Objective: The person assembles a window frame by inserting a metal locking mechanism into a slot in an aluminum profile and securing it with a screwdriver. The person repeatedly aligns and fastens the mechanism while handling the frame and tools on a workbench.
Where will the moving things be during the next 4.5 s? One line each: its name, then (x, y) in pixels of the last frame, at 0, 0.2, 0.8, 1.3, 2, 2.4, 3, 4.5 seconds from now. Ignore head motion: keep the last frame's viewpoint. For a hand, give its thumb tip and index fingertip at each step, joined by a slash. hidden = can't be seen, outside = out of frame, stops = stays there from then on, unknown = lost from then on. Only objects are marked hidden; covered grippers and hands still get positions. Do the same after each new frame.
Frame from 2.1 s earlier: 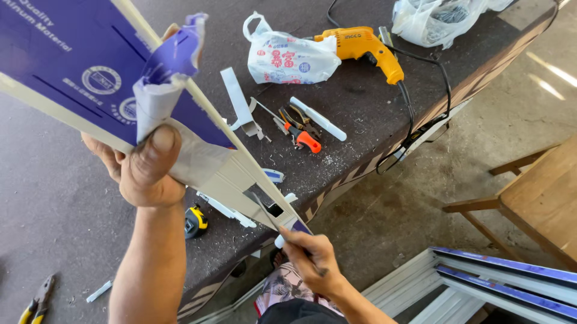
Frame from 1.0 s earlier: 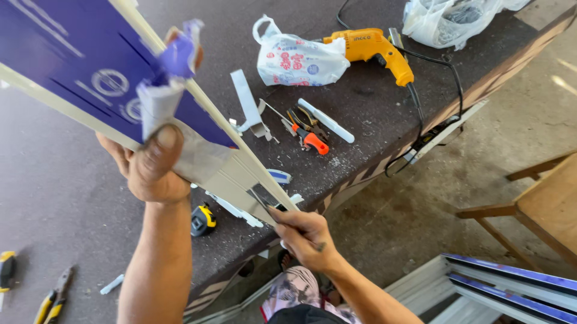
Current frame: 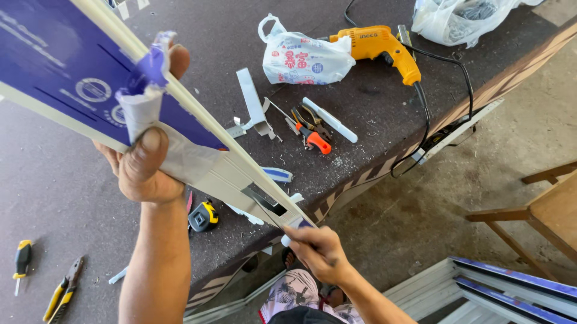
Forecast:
white aluminum window frame with purple film: (189, 148) (193, 149) (183, 152) (184, 154) (200, 144) (204, 141) (191, 138) (192, 135)
thin dark metal file: (278, 225) (269, 214) (271, 215) (279, 225) (249, 223) (205, 244) (194, 253) (177, 251)
left hand: (157, 133)/(123, 65) (161, 128)/(127, 59) (159, 135)/(125, 58) (142, 138)/(115, 99) (161, 135)/(127, 111) (179, 137)/(163, 99) (182, 140)/(159, 68) (201, 130)/(137, 40)
right hand: (289, 239)/(278, 226) (285, 237)/(274, 222) (282, 244)/(278, 231) (277, 239)/(273, 227) (279, 237)/(277, 221) (280, 240)/(275, 225) (292, 245)/(289, 231) (305, 248)/(299, 234)

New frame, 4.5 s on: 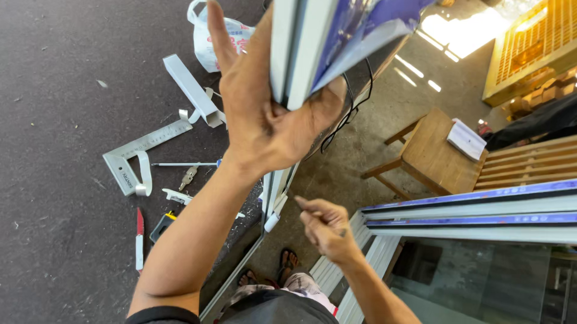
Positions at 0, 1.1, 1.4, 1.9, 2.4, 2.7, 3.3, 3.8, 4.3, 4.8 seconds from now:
white aluminum window frame with purple film: (293, 95) (311, 100) (311, 100) (311, 100) (311, 100) (311, 100) (311, 100) (311, 100) (311, 100) (286, 118)
thin dark metal file: (304, 205) (281, 141) (285, 145) (260, 135) stops
white window lock mechanism: (183, 198) (183, 198) (183, 198) (183, 198) (187, 188) (214, 216) (261, 157) (254, 166) (245, 181) (232, 201)
left hand: (338, 80)/outside (218, 190)/(179, 165) (250, 263)/(240, 259) (263, 272)/(240, 276) (211, 180)/(183, 191) (239, 213)/(223, 211) (279, 177)/(270, 172) (272, 179)/(265, 178) (268, 185)/(263, 187) (260, 199)/(261, 201)
right hand: (306, 216)/(300, 205) (290, 150)/(282, 139) (282, 149)/(275, 137) (301, 104)/(301, 88) (311, 205)/(301, 201) (322, 178)/(313, 172) (285, 159)/(283, 146) (281, 156)/(281, 147) (283, 170)/(280, 130) (273, 181)/(261, 145)

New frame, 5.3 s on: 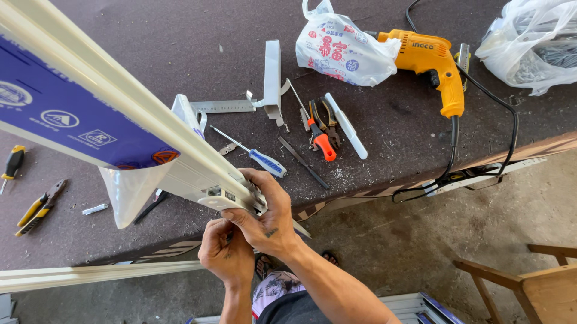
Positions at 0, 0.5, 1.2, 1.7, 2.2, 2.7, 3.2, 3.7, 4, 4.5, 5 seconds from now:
white aluminum window frame with purple film: (162, 162) (153, 141) stops
white window lock mechanism: (222, 203) (261, 195) (299, 180) (300, 183) (297, 181) (297, 179) (293, 178) (294, 186) (286, 178) (286, 181) (279, 185)
left hand: (241, 219)/(233, 220) (269, 218)/(260, 212) (286, 211)/(286, 207) (284, 211)/(289, 210) (287, 212)/(288, 210) (286, 211)/(287, 206) (282, 210)/(283, 207) (284, 216)/(283, 210) (281, 208)/(282, 206) (281, 207)/(278, 212) (275, 211)/(235, 190)
right hand: (223, 211)/(239, 171) (245, 204)/(266, 165) (278, 171)/(285, 153) (276, 173)/(292, 160) (261, 171)/(281, 152) (267, 167)/(280, 147) (268, 163)/(279, 148) (256, 180)/(273, 163) (239, 172)/(260, 152) (240, 175)/(267, 156) (263, 172)/(281, 157)

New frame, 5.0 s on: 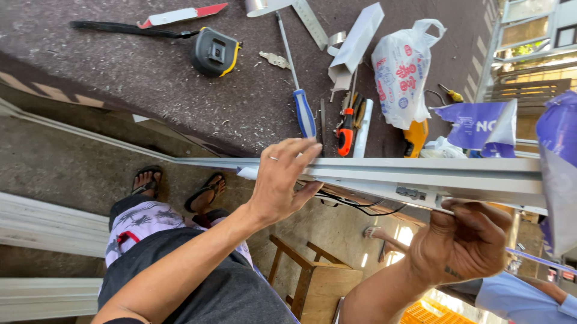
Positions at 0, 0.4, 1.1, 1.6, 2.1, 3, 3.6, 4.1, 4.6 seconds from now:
white aluminum window frame with purple film: (527, 180) (526, 182) (517, 183) (508, 178) (512, 178) (512, 182) (506, 184) (490, 186) (436, 185)
white window lock mechanism: (383, 192) (383, 193) (378, 193) (379, 190) (376, 191) (371, 189) (368, 190) (358, 187) (318, 182)
left hand: (318, 184)/(315, 148) (320, 183)/(323, 154) (321, 188)/(322, 151) (332, 184)/(326, 154) (331, 185)/(325, 156) (330, 183)/(325, 157) (327, 184)/(322, 157) (320, 182)/(317, 159) (296, 180)/(301, 168)
right hand: (436, 204)/(465, 212) (433, 207)/(460, 211) (425, 204)/(446, 209) (428, 202)/(449, 210) (426, 206)/(447, 211) (422, 201)/(443, 204) (412, 205)/(432, 204) (399, 201)/(418, 203) (330, 189)/(342, 189)

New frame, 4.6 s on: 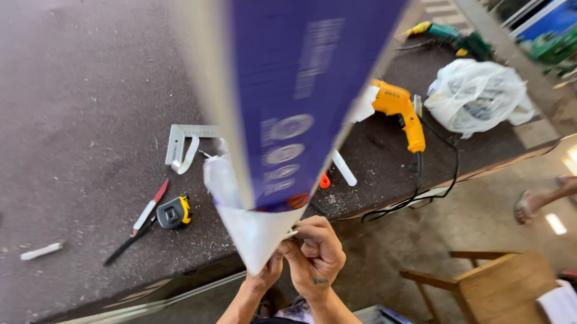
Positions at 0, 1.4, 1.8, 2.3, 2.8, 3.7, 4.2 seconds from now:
white aluminum window frame with purple film: (275, 207) (203, 224) (200, 228) (193, 236) (209, 238) (281, 197) (288, 179)
white window lock mechanism: (288, 234) (224, 272) (205, 276) (192, 284) (202, 293) (268, 240) (296, 223)
left hand: (286, 240)/(282, 228) (211, 266)/(245, 238) (230, 264)/(245, 239) (232, 262)/(237, 247) (242, 268)/(250, 253) (287, 237)/(269, 223) (304, 231)/(277, 218)
right hand: (281, 240)/(295, 231) (251, 268)/(266, 219) (249, 274)/(261, 227) (250, 275)/(261, 230) (251, 271)/(263, 231) (290, 227)/(300, 212) (346, 196)/(361, 193)

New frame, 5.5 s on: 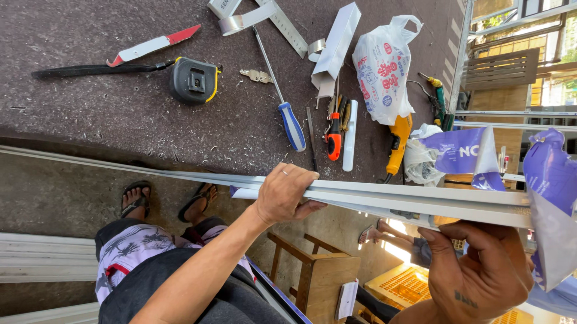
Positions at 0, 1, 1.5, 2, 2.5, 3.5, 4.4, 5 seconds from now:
white aluminum window frame with purple film: (514, 209) (494, 218) (494, 218) (492, 218) (471, 203) (526, 254) (573, 277) outside
thin dark metal file: (312, 139) (312, 139) (312, 139) (312, 139) (310, 142) (304, 221) (291, 209) (296, 204)
white window lock mechanism: (379, 213) (374, 233) (372, 169) (373, 155) stops
left hand: (331, 205)/(319, 173) (229, 193)/(233, 176) (198, 236)/(185, 224) (333, 200)/(334, 180) (321, 185)/(329, 168) outside outside outside
right hand: (429, 224)/(451, 222) (395, 257)/(401, 258) (367, 191)/(367, 195) (356, 171)/(367, 170) (301, 158)/(312, 146) (286, 237)/(304, 217) (281, 210)/(299, 193) (280, 218)/(299, 202)

